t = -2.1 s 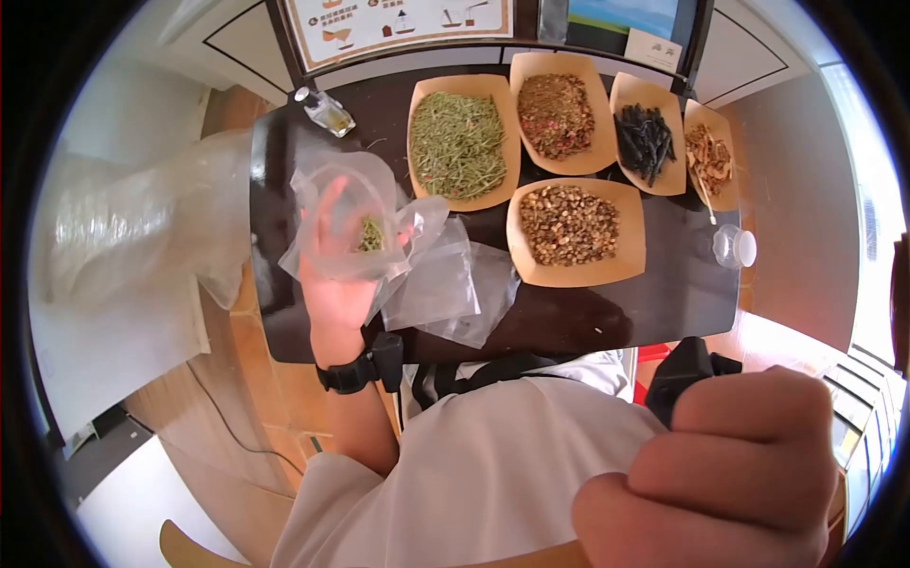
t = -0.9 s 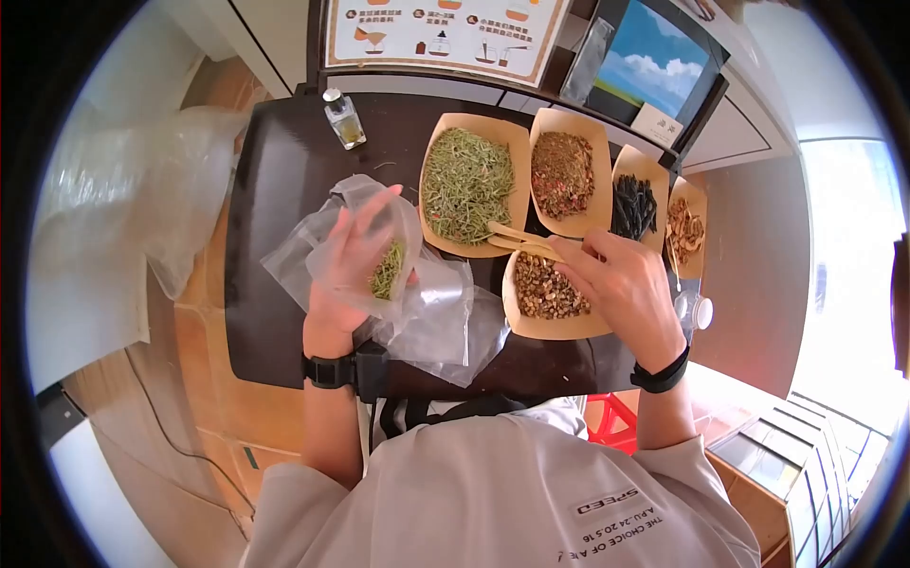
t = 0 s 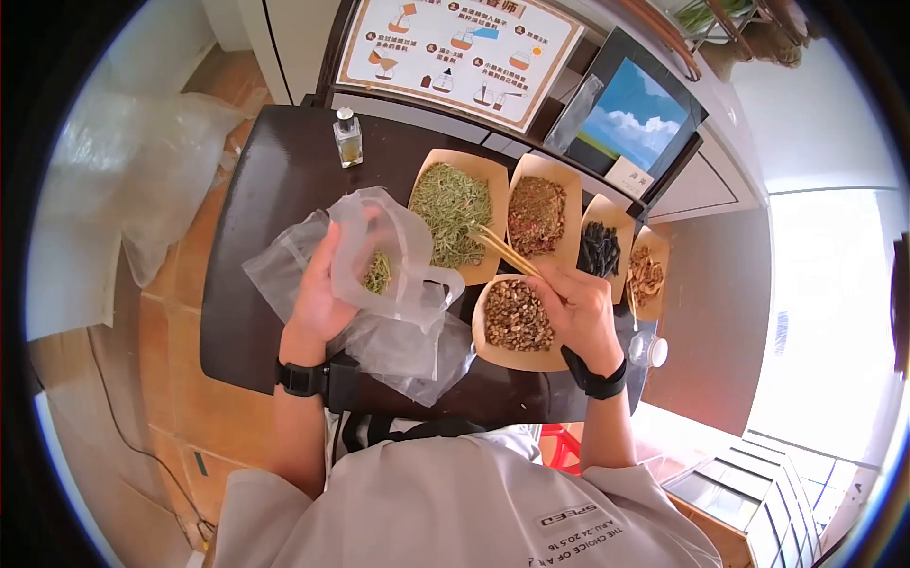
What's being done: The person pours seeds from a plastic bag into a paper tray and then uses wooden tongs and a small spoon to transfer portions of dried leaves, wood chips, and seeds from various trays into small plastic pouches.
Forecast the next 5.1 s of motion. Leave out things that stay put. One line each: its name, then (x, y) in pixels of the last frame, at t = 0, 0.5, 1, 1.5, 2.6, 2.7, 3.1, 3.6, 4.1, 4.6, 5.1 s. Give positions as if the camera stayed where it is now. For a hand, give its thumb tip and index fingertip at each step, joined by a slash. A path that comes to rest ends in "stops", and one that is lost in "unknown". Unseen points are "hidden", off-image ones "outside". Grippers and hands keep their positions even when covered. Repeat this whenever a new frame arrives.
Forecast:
wooden tongs: (512, 257) (475, 279) (469, 272) (507, 259) (510, 252) (469, 270) (508, 239) (521, 238) (497, 257) (496, 249) (489, 264)
left hand: (331, 223)/(374, 210) (332, 224)/(379, 217) (323, 220)/(369, 205) (324, 219)/(373, 207) (335, 225)/(375, 216) (335, 225)/(378, 215) (322, 228)/(365, 207) (325, 221)/(372, 210) (348, 211)/(385, 214) stops
right hand: (534, 285)/(538, 270) (513, 317)/(514, 291) (499, 299)/(500, 280) (530, 280)/(530, 275) (543, 297)/(544, 276) (504, 307)/(505, 283) (526, 268)/(527, 250) (536, 264)/(540, 257) (514, 280)/(519, 267) (515, 278)/(521, 267) (516, 304)/(521, 285)

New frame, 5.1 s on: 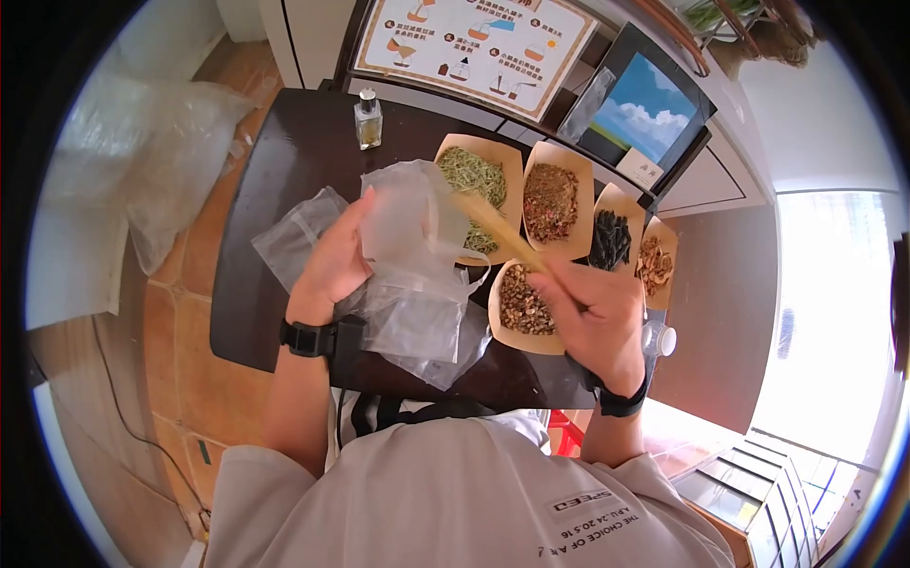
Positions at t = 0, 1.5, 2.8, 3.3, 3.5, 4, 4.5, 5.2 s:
wooden tongs: (509, 239) (495, 220) (517, 239) (519, 237) (506, 241) (495, 242) (516, 243) (519, 230)
right hand: (535, 278)/(541, 260) (535, 259)/(540, 228) (549, 267)/(553, 252) (548, 264)/(554, 252) (536, 271)/(540, 251) (517, 263)/(526, 261) (546, 273)/(545, 241) (540, 254)/(548, 249)

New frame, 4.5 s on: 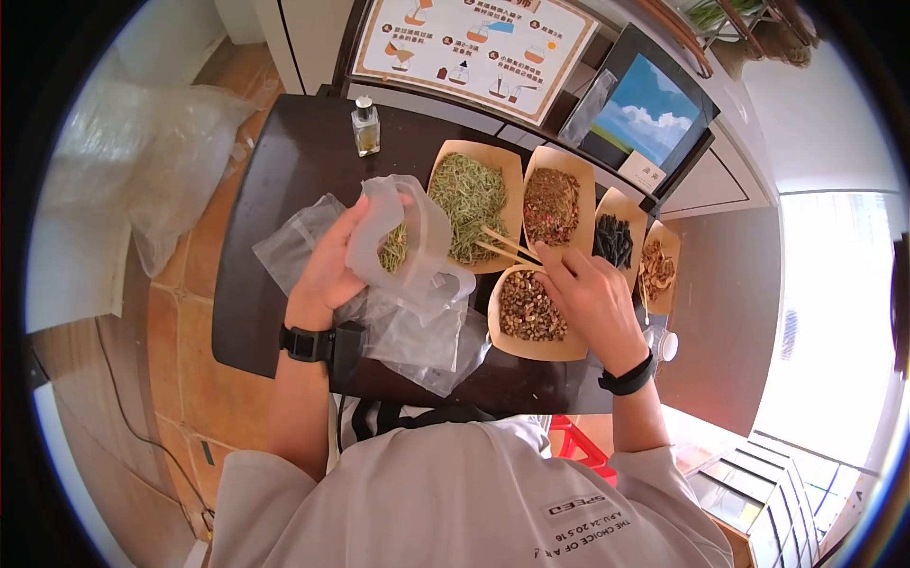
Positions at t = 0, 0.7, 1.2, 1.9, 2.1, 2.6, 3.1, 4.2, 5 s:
wooden tongs: (515, 251) (518, 237) (498, 250) (522, 253) (509, 256) (515, 244) (466, 260) (494, 260) (464, 243)
right hand: (545, 281)/(544, 249) (539, 262)/(547, 257) (530, 283)/(533, 264) (545, 267)/(553, 279) (529, 265)/(530, 277) (535, 264)/(541, 274) (503, 297)/(509, 290) (510, 277)/(526, 292) (493, 274)/(509, 283)

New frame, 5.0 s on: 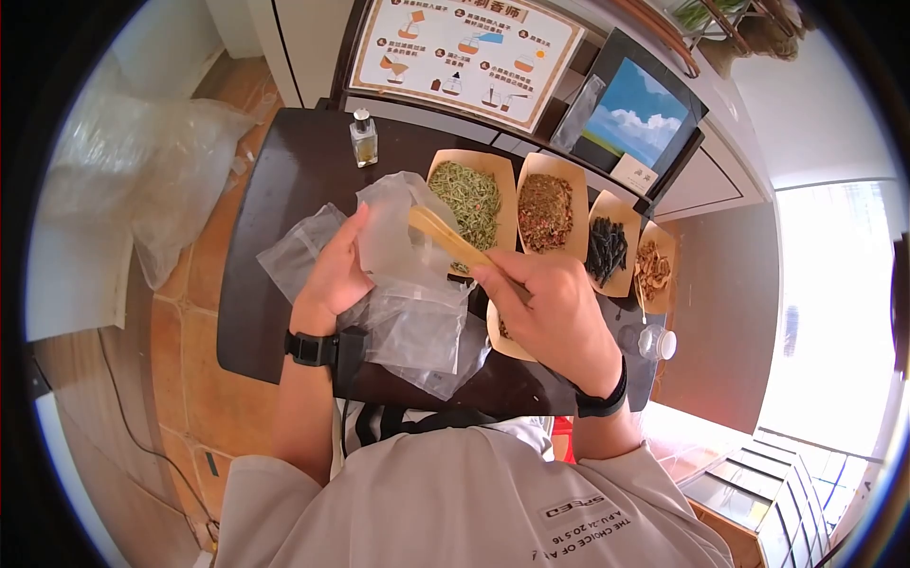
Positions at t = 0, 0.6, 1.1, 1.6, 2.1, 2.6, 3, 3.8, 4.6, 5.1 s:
frosted plastic pouch with handle: (405, 236) (387, 226) (395, 239) (396, 248) (395, 247) (395, 248) (406, 238) stops
wooden tongs: (459, 246) (507, 248) (525, 247) (505, 255) (517, 261) (491, 258) (525, 244) (524, 261) (519, 240) (478, 246)
right hand: (488, 274)/(504, 283) (527, 270)/(536, 266) (544, 259)/(549, 258) (524, 268)/(529, 267) (538, 279)/(540, 268) (507, 278)/(516, 272) (543, 269)/(545, 256) (546, 275)/(553, 290) (540, 264)/(547, 270) (509, 281)/(517, 283)

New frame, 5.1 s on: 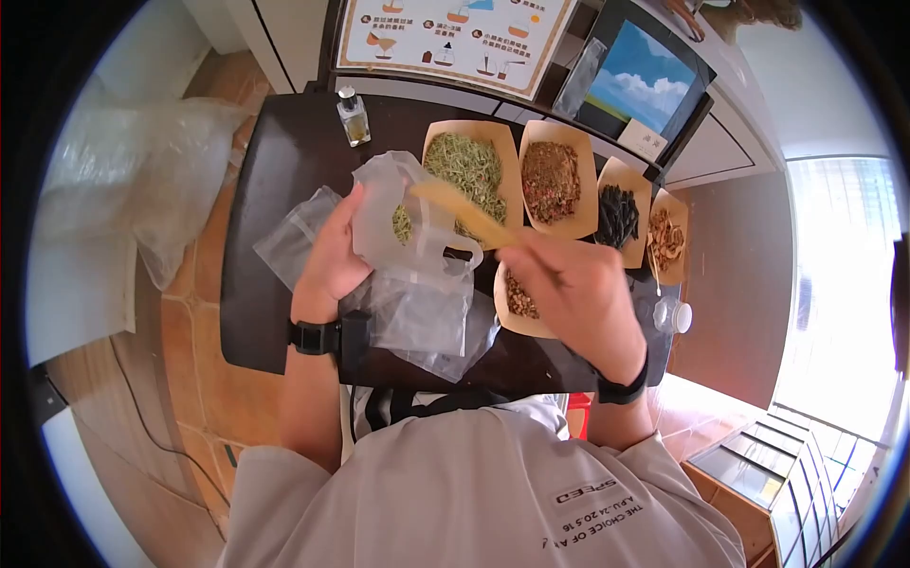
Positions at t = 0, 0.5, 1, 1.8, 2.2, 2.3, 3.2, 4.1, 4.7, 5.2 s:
wooden tongs: (476, 220) (512, 228) (496, 240) (521, 209) (549, 242) (537, 252) (511, 218) (532, 217) (527, 219) (497, 232)
right hand: (511, 256)/(520, 259) (536, 243)/(540, 249) (515, 258)/(527, 266) (546, 245)/(551, 238) (568, 266)/(573, 259) (558, 274)/(563, 264) (532, 245)/(544, 235) (544, 238)/(556, 229) (548, 232)/(563, 244) (514, 247)/(534, 261)

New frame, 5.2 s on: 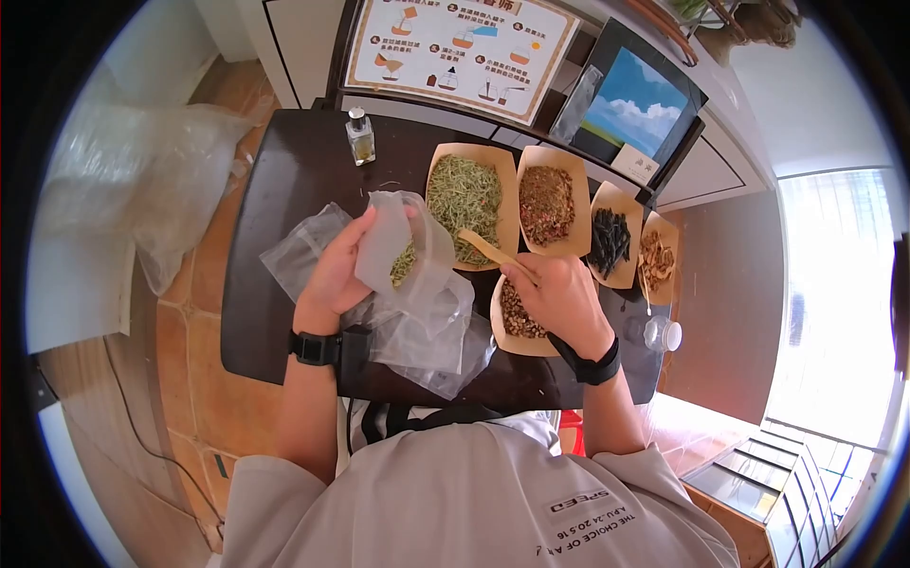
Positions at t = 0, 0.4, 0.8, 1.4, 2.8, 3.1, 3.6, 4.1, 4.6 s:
frosted plastic pouch with handle: (405, 254) (407, 240) (403, 234) (399, 240) (410, 238) (406, 237) (408, 248) (407, 244) (409, 239)
wooden tongs: (495, 253) (529, 232) (522, 239) (525, 272) (500, 244) (497, 243) (524, 249) (502, 245) (472, 268)
right hand: (511, 268)/(529, 281) (547, 252)/(553, 259) (534, 272)/(545, 269) (549, 288)/(548, 272) (524, 279)/(530, 255) (516, 262)/(530, 266) (541, 269)/(548, 270) (516, 271)/(527, 276) (497, 296)/(510, 292)

